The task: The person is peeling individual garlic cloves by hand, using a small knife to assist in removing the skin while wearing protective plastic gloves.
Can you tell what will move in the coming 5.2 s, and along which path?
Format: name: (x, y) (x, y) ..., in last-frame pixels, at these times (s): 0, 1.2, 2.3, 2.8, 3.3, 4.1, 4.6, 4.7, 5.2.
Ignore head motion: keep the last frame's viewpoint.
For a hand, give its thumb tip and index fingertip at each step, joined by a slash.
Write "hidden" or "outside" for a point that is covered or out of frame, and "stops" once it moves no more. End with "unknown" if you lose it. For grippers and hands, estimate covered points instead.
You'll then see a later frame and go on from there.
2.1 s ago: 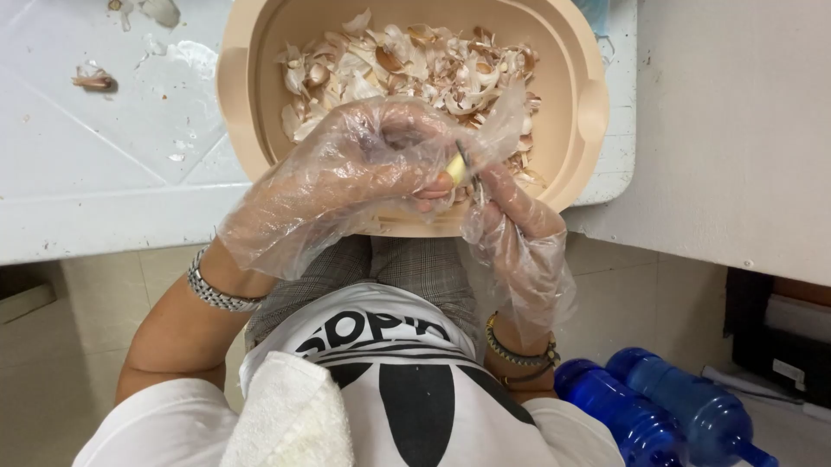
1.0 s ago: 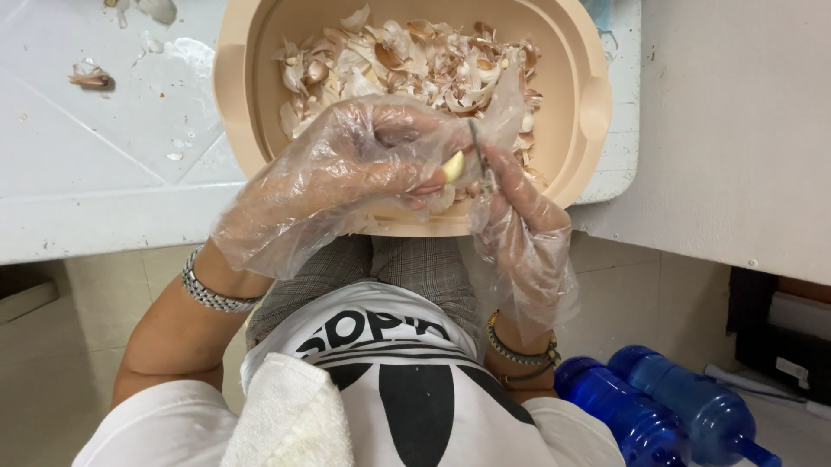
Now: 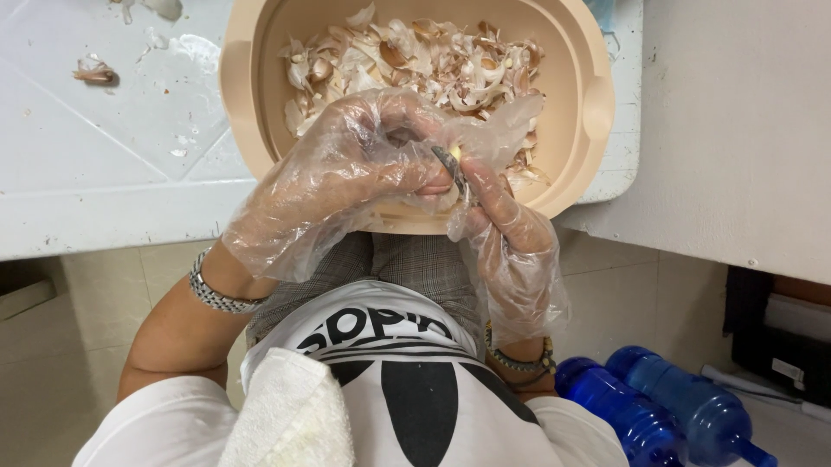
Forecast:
small knife with green handle: (464, 189) (517, 152) (461, 148) (468, 121) (462, 166) (452, 163) (487, 185) (475, 199) (455, 195)
pale yellow peeled garlic clove: (454, 154) (439, 125) (433, 136) (422, 159) (420, 163) (446, 107) (447, 135) (446, 135) (443, 158)
left hand: (446, 171)/(447, 162) (421, 138)/(449, 95) (421, 134)/(432, 135) (426, 165)/(438, 162) (430, 165)/(443, 167) (418, 126)/(437, 112) (432, 146)/(451, 108) (433, 149)/(454, 114) (420, 159)/(456, 124)
right hand: (467, 215)/(473, 165) (507, 184)/(527, 113) (478, 169)/(469, 139) (499, 173)/(487, 124) (462, 194)/(454, 158) (467, 197)/(467, 125) (487, 211)/(517, 151) (479, 226)/(512, 158) (459, 220)/(471, 164)

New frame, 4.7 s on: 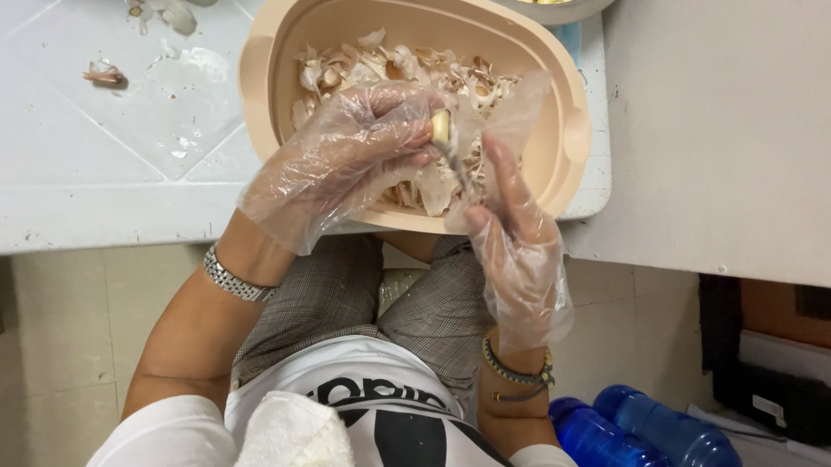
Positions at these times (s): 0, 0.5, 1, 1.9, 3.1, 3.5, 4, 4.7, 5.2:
small knife with green handle: (466, 185) (448, 182) (452, 180) (512, 162) (481, 179) (457, 209) (452, 198) (470, 197) (481, 187)
pale yellow peeled garlic clove: (440, 126) (438, 143) (449, 153) (439, 151) (443, 154) (439, 154) (441, 159) (444, 166) (441, 167)
left hand: (429, 135)/(446, 111) (419, 136)/(448, 117) (418, 161)/(426, 134) (430, 147)/(462, 130) (426, 150)/(460, 126) (431, 151)/(454, 135) (439, 156)/(436, 160) (445, 164)/(424, 169) (433, 165)/(458, 147)
right hand: (470, 212)/(499, 146) (452, 206)/(463, 153) (449, 204)/(462, 154) (513, 187)/(518, 146) (484, 201)/(487, 154) (461, 233)/(476, 173) (455, 219)/(461, 167) (470, 222)/(474, 172) (482, 212)/(488, 166)

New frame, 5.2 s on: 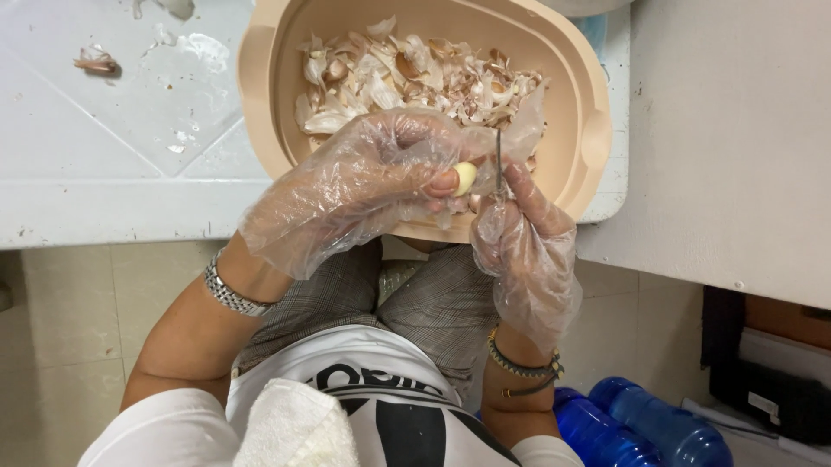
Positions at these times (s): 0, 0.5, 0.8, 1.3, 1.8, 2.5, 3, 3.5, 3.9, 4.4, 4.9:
small knife with green handle: (500, 189) (472, 206) (473, 196) (489, 179) (468, 200) (479, 192) (489, 187) (504, 167) (478, 191) stops
pale yellow peeled garlic clove: (464, 178) (466, 169) (463, 161) (463, 164) (459, 160) (461, 162) (460, 172) (456, 166) (465, 148) (467, 156) (465, 147)
left hand: (456, 178)/(482, 154) (454, 177)/(449, 159) (458, 169)/(427, 165) (451, 178)/(482, 148) (455, 177)/(464, 148) (456, 175)/(468, 146) (451, 185)/(475, 146) (447, 180)/(479, 135) (453, 164)/(485, 128) (452, 174)/(452, 139) (461, 172)/(448, 134)
right hand: (500, 217)/(508, 167) (471, 230)/(482, 173) (473, 219)/(479, 169) (493, 210)/(499, 154) (471, 224)/(483, 165) (479, 224)/(487, 166) (490, 212)/(496, 161) (506, 196)/(515, 145) (473, 224)/(497, 156) (474, 208)/(487, 158) (472, 209)/(484, 155)

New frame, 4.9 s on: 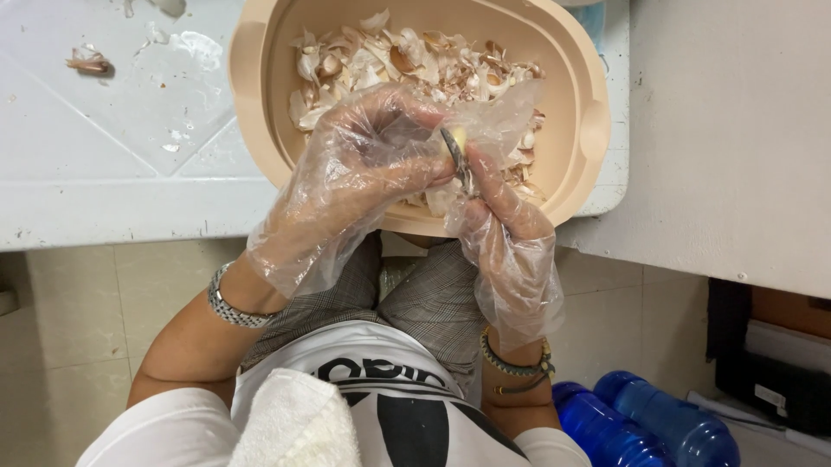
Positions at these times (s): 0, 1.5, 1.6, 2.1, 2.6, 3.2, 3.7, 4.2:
small knife with green handle: (467, 183) (480, 191) (478, 190) (478, 183) (482, 183) (492, 211) (478, 208) (491, 206)
pale yellow peeled garlic clove: (454, 141) (465, 169) (464, 170) (459, 155) (461, 164) (466, 171) (465, 172) (460, 185)
left hand: (451, 167)/(438, 129) (446, 174)/(466, 146) (443, 177)/(462, 143) (442, 177)/(429, 136) (448, 177)/(463, 149) (459, 177)/(482, 154) (451, 175)/(448, 178) (453, 172)/(459, 193)
right hand: (467, 205)/(478, 150) (485, 217)/(490, 152) (483, 216)/(488, 153) (477, 209)/(487, 152) (488, 220)/(482, 159) (496, 241)/(504, 173) (480, 233)/(487, 182) (499, 232)/(493, 178)

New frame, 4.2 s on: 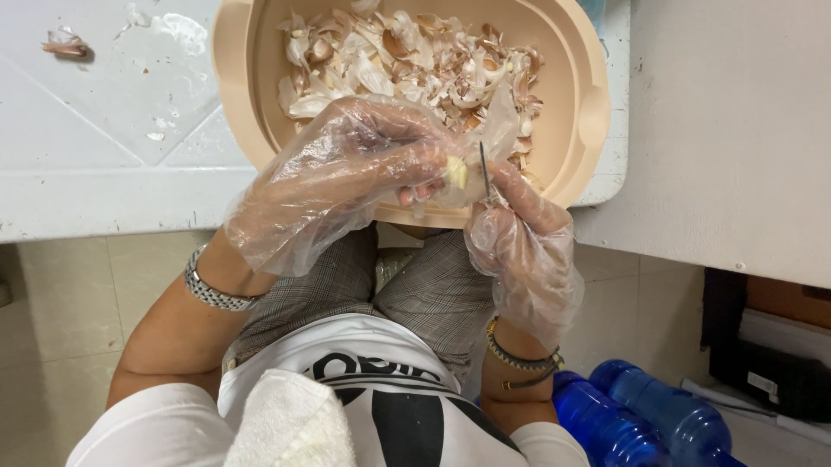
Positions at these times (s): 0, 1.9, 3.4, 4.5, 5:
small knife with green handle: (488, 195) (586, 132) (583, 128) (580, 127) (523, 98)
left hand: (448, 157)/(455, 180) (402, 179)/(418, 54) (385, 79)/(389, 57) (401, 32)/(408, 4) (457, 88)/(448, 86)
right hand: (496, 221)/(490, 165) (583, 149)/(587, 105) (584, 150)/(574, 112) (594, 138)/(576, 101) (524, 151)/(544, 78)

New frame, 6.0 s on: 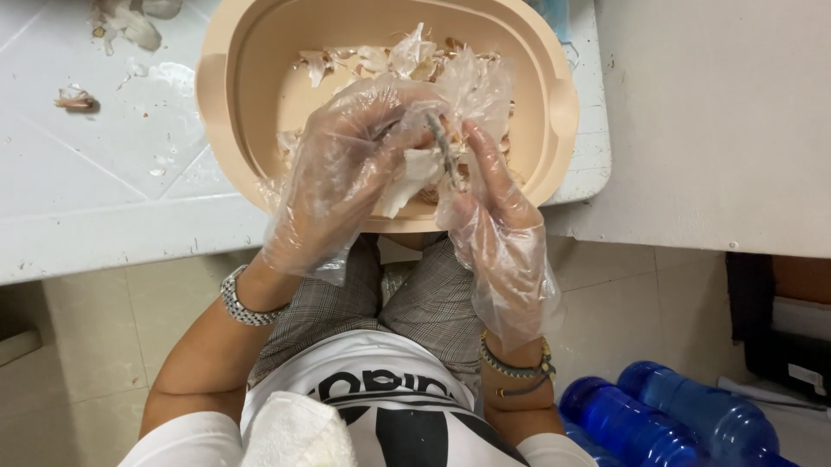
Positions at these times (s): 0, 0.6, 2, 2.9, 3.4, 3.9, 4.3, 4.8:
small knife with green handle: (453, 174) (451, 178) (510, 161) (500, 130) (491, 114) (418, 190) (419, 193) (431, 173)
brownish unpeeled garlic clove: (428, 127) (430, 110) hidden (278, 190) (333, 173) (381, 158) (378, 165) (408, 173)
left hand: (415, 136)/(439, 103) (394, 145)/(425, 99) (241, 252)/(251, 246) (270, 191)/(273, 233) (335, 172)/(350, 148) (384, 171)/(396, 165) (380, 170)/(380, 185) (396, 189)/(405, 187)
right hand: (450, 199)/(477, 129) (453, 215)/(463, 154) (527, 172)/(516, 146) (503, 155)/(492, 83) (492, 144)/(502, 103) (415, 221)/(427, 148) (417, 216)/(424, 157) (445, 220)/(439, 152)

